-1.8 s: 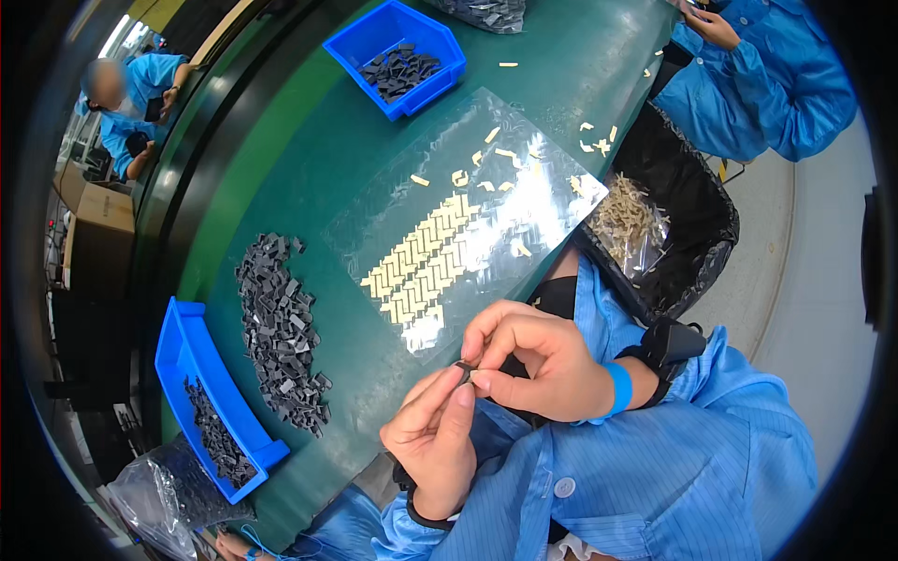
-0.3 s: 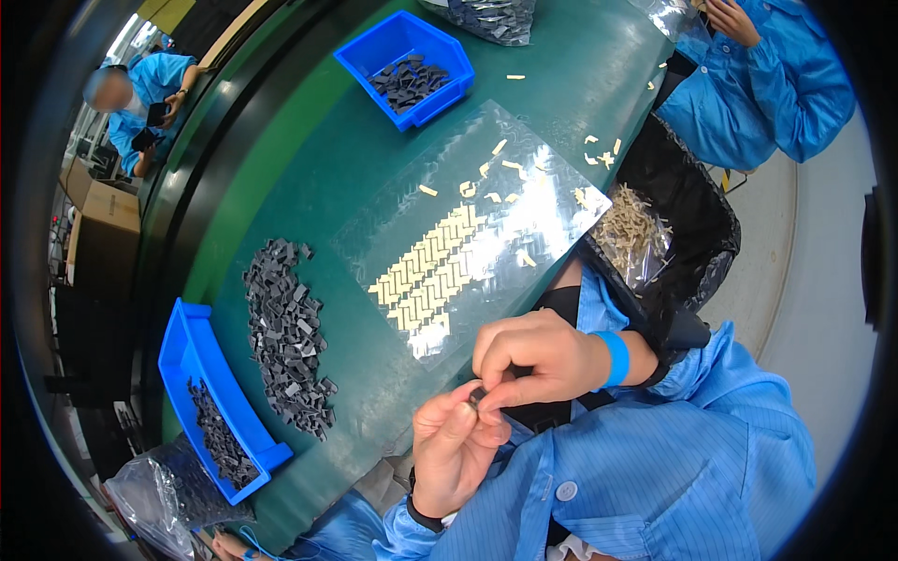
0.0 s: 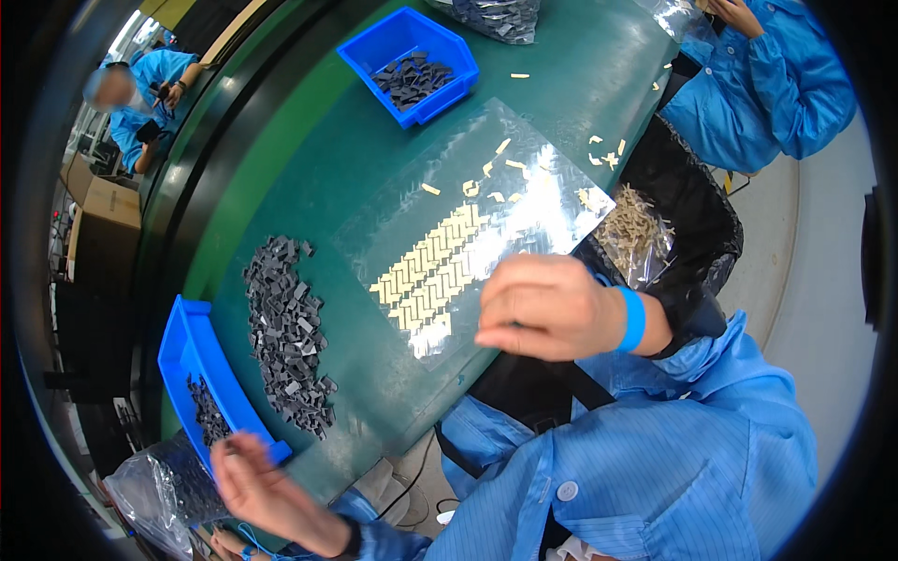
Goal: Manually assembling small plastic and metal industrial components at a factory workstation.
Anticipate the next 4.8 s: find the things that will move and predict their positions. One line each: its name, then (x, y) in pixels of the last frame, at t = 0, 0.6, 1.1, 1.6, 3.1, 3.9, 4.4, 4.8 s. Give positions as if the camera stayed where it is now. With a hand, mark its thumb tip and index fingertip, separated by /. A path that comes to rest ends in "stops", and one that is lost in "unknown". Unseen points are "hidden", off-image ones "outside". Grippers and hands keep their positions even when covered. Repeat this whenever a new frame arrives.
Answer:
L-shaped adhesive strip with yellow backing: hidden hidden hidden (436, 334) (512, 392) (489, 377) (478, 380) (456, 382)
left hand: (230, 456)/(225, 436) (446, 348)/(435, 299) (431, 343)/(418, 306) (464, 382)/(444, 351) (509, 400)/(513, 393) (480, 392)/(478, 374) (474, 395)/(478, 380) (448, 397)/(451, 383)
right hand: (489, 342)/(496, 326) (463, 340)/(444, 316) (444, 333)/(435, 320) (476, 355)/(473, 335) (585, 295)/(584, 291) (508, 389)/(508, 376) (493, 392)/(489, 381) (608, 252)/(608, 253)

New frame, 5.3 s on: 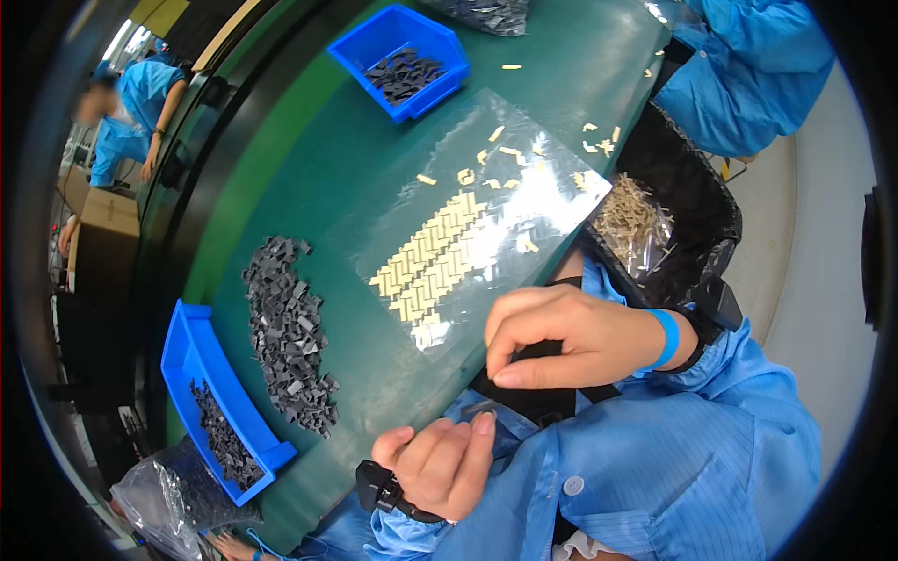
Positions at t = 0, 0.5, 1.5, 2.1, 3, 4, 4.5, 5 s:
L-shaped adhesive strip with yellow backing: (484, 408) (484, 394) (460, 366) (468, 354) (465, 360) (467, 360) stops
small black plastic piece: hidden hidden (454, 387) (464, 367) (467, 374) stops
left hand: (473, 422)/(487, 420) (485, 422)/(481, 405) (419, 387)/(442, 359) (451, 382)/(447, 345) (463, 391)/(456, 358) stops
right hand: (507, 382)/(510, 375) (494, 398)/(499, 392) (476, 397)/(472, 376) (487, 368)/(483, 353) (483, 370)/(488, 364) (480, 368)/(486, 364) (480, 375)/(488, 367) (480, 381)/(492, 373)

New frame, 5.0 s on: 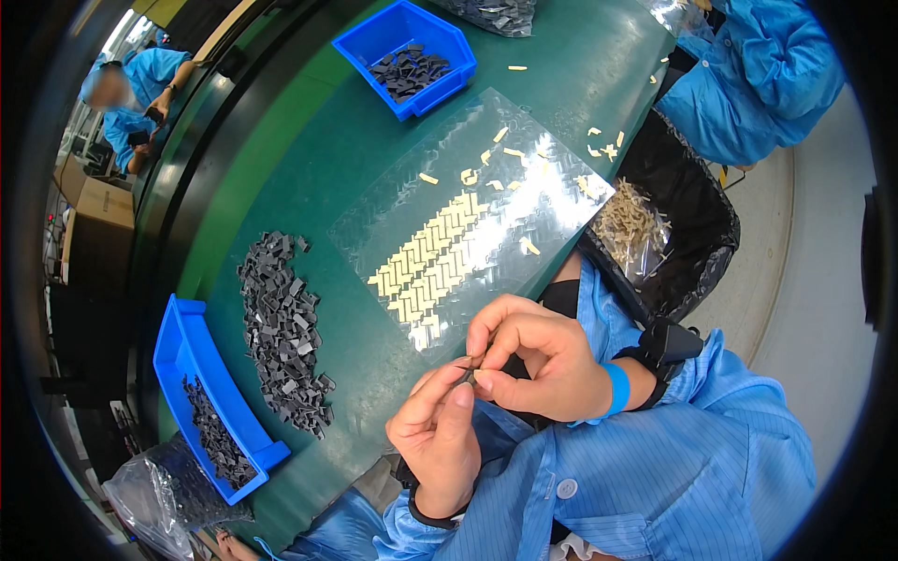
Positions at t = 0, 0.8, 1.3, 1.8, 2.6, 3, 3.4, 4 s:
left hand: (458, 392)/(452, 361) (481, 393)/(462, 358) (480, 393)/(461, 360) (461, 394)/(457, 363) (458, 390)/(456, 363) (458, 393)/(460, 364) (470, 392)/(458, 362) (475, 403)/(452, 367)

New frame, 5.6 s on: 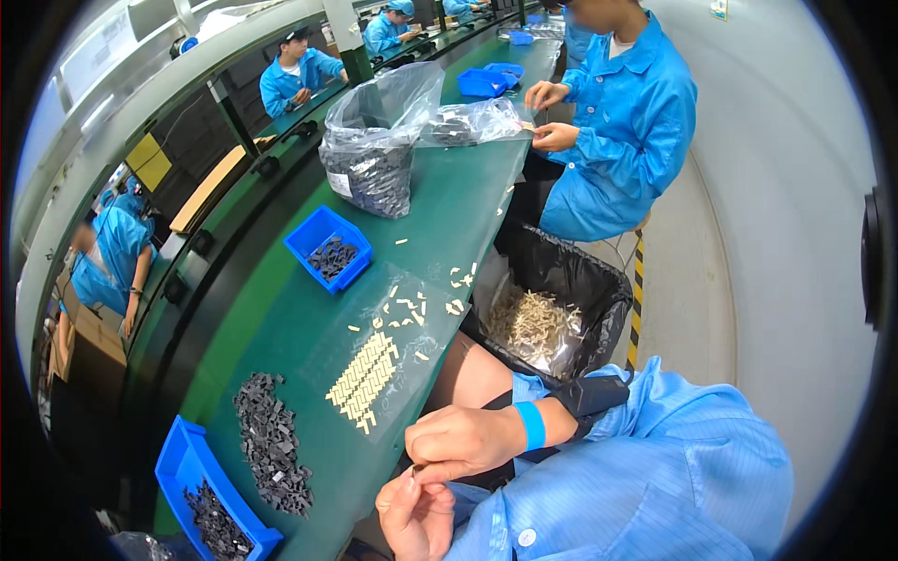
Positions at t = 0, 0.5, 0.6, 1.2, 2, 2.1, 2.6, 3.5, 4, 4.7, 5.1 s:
L-shaped adhesive strip with yellow backing: (418, 466) (189, 555) hidden hidden hidden hidden hidden hidden hidden hidden hidden
small black plastic piece: (417, 468) (189, 556) hidden hidden hidden hidden hidden hidden hidden hidden hidden
left hand: (407, 485)/(419, 471) outside/(181, 555) (188, 550)/(166, 543) (385, 442)/(362, 402) (382, 439)/(363, 416) (369, 429)/(364, 414) (378, 432)/(373, 418) (365, 416)/(383, 415) (359, 421)/(359, 415) (353, 433)/(342, 420) (363, 444)/(365, 423)
right hand: (422, 484)/(437, 463) (427, 386)/(434, 375) (413, 396)/(415, 386) (395, 429)/(386, 416) (376, 412)/(370, 400) (369, 423)/(357, 408) (372, 413)/(375, 407) (370, 407)/(367, 398) (369, 417)/(366, 409) (384, 334)/(387, 332) (367, 414)/(372, 414)

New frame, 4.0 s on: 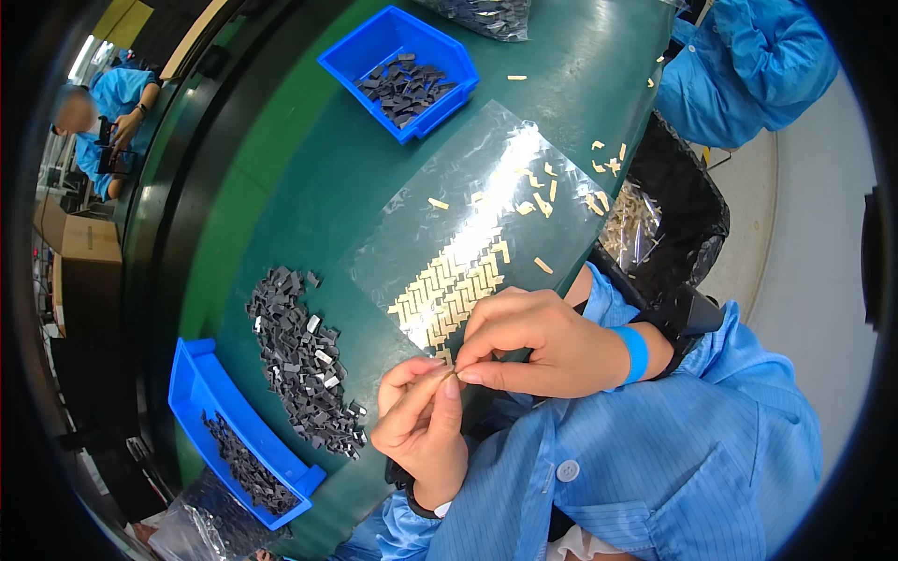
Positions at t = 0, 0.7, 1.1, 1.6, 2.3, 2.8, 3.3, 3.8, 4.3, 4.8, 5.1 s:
L-shaped adhesive strip with yellow backing: (452, 372) (438, 384) (453, 387) (444, 300) (424, 359) (427, 356) (426, 357) (428, 359) stops
left hand: (451, 380)/(447, 366) (438, 394)/(432, 390) (447, 403)/(466, 395) (337, 344)/(324, 333) (417, 381)/(439, 352) (422, 386)/(413, 344) (423, 389)/(417, 354) (428, 396)/(420, 357) (423, 392)/(419, 364) stops
right hand: (474, 385)/(467, 370) (507, 247)/(509, 241) (470, 380)/(473, 373) (467, 306)/(475, 298) (444, 390)/(443, 359) (452, 367)/(453, 360) (448, 370)/(463, 365) (451, 374)/(461, 367) (448, 382)/(460, 377) stops

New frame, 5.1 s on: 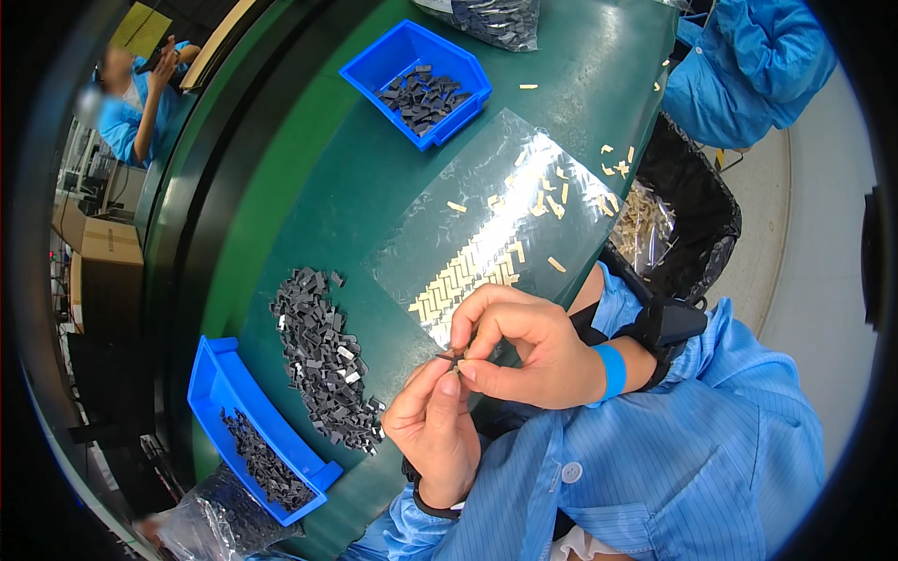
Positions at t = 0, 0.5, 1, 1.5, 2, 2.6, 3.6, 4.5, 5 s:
small black plastic piece: (455, 366) (453, 368) (451, 371) (455, 364) (463, 372) hidden (234, 485) hidden hidden
left hand: (439, 384)/(436, 358) (442, 385)/(440, 364) (447, 386)/(433, 365) (442, 380)/(440, 359) (460, 388)/(441, 357) (491, 401)/(459, 343) (236, 500)/(228, 488) (469, 415)/(429, 374) (467, 379)/(446, 348)
right hand: (464, 375)/(478, 368) (462, 379)/(478, 366) (471, 371)/(478, 356) (471, 365)/(482, 359) (475, 372)/(480, 363) (484, 399)/(493, 394) (504, 341)/(518, 326) (480, 361)/(472, 349) (481, 363)/(470, 347)

